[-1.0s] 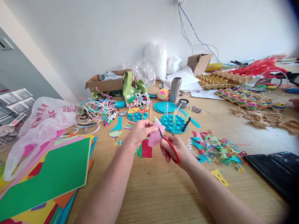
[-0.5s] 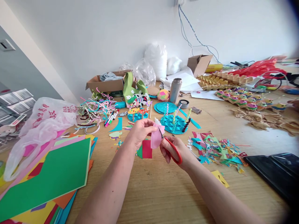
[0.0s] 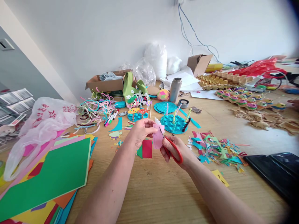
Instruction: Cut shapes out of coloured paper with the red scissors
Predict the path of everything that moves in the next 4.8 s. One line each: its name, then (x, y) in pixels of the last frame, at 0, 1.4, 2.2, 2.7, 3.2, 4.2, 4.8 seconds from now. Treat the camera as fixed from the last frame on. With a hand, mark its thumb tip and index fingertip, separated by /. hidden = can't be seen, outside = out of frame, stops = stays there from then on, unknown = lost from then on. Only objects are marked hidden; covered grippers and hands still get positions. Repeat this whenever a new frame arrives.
small pink paper piece: (158, 136) (158, 135) (161, 131) (163, 131) (163, 131) (164, 134) (164, 137)
left hand: (159, 131)/(156, 126) (159, 130)/(157, 125) (160, 126)/(153, 123) (159, 128)/(156, 124) (159, 128)/(156, 126) (160, 130)/(158, 132) (159, 133)/(159, 134)
right hand: (159, 138)/(162, 149) (157, 142)/(161, 147) (159, 140)/(162, 147) (157, 148)/(161, 148) (155, 148)/(161, 150) (156, 148)/(161, 151) (155, 145)/(159, 149)

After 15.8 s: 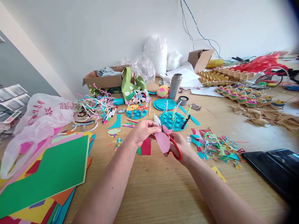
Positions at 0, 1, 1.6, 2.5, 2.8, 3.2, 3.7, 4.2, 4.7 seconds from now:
small pink paper piece: (163, 140) (162, 137) (148, 127) (154, 136) (154, 137) (155, 138) (157, 141) stops
left hand: (162, 130)/(160, 130) (162, 127)/(159, 127) (149, 120)/(147, 121) (156, 124)/(154, 127) (157, 125)/(155, 127) (156, 126)/(155, 128) (158, 128)/(157, 130) (162, 130)/(159, 131) (163, 129)/(159, 131)
right hand: (157, 143)/(161, 145) (157, 142)/(162, 143) (162, 130)/(164, 141) (155, 137)/(162, 146) (156, 137)/(161, 146) stops

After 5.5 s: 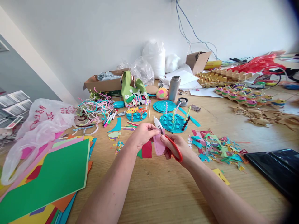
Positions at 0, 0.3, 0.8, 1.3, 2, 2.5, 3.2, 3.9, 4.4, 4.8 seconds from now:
small pink paper piece: (159, 144) (161, 144) (158, 143) (156, 144) (156, 143) (151, 142) (150, 140) stops

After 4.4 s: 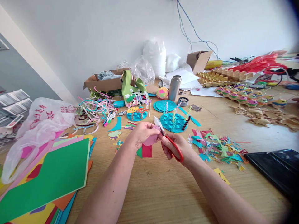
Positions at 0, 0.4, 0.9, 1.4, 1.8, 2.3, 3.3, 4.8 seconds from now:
small pink paper piece: (150, 138) (150, 138) (148, 140) (156, 128) (157, 125) (156, 124) stops
left hand: (162, 132)/(160, 133) (161, 133)/(159, 133) (161, 133)/(158, 133) (159, 132)/(155, 127) (157, 122)/(156, 121) (163, 125)/(161, 122) (163, 127)/(156, 120) (163, 128)/(159, 122)
right hand: (157, 139)/(165, 146) (156, 140)/(163, 147) (157, 142)/(165, 148) (159, 137)/(167, 146) (160, 133)/(166, 142) (161, 132)/(166, 143) (158, 136)/(164, 143) (159, 135)/(164, 143)

